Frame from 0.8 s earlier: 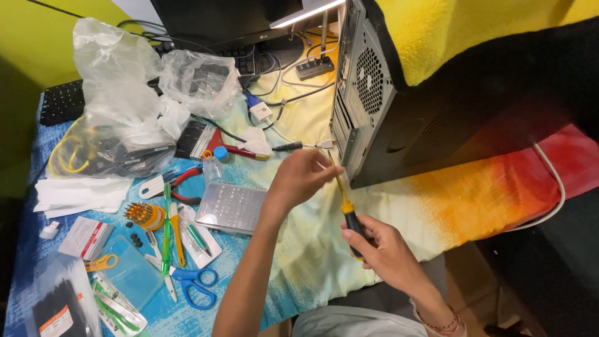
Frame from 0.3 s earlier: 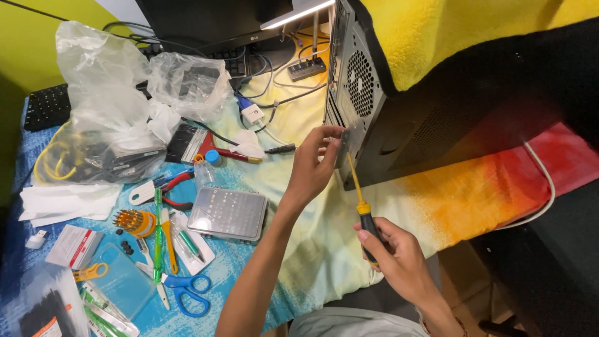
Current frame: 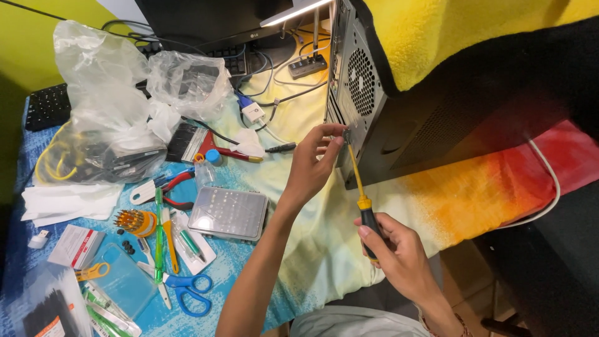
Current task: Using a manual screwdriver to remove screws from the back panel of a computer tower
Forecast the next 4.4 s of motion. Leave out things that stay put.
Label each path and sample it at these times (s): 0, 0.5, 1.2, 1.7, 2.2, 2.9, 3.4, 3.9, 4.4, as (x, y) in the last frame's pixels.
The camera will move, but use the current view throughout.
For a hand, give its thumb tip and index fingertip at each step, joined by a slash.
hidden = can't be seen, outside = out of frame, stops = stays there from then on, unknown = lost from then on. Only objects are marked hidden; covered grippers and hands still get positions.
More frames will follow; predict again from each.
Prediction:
right hand: (363, 228)/(354, 231) (364, 227)/(356, 228) (367, 226)/(358, 228) (367, 225)/(360, 227) (368, 225)/(360, 227) (368, 213)/(380, 230) (379, 200)/(362, 217) (381, 197)/(366, 213) (383, 197)/(366, 212)

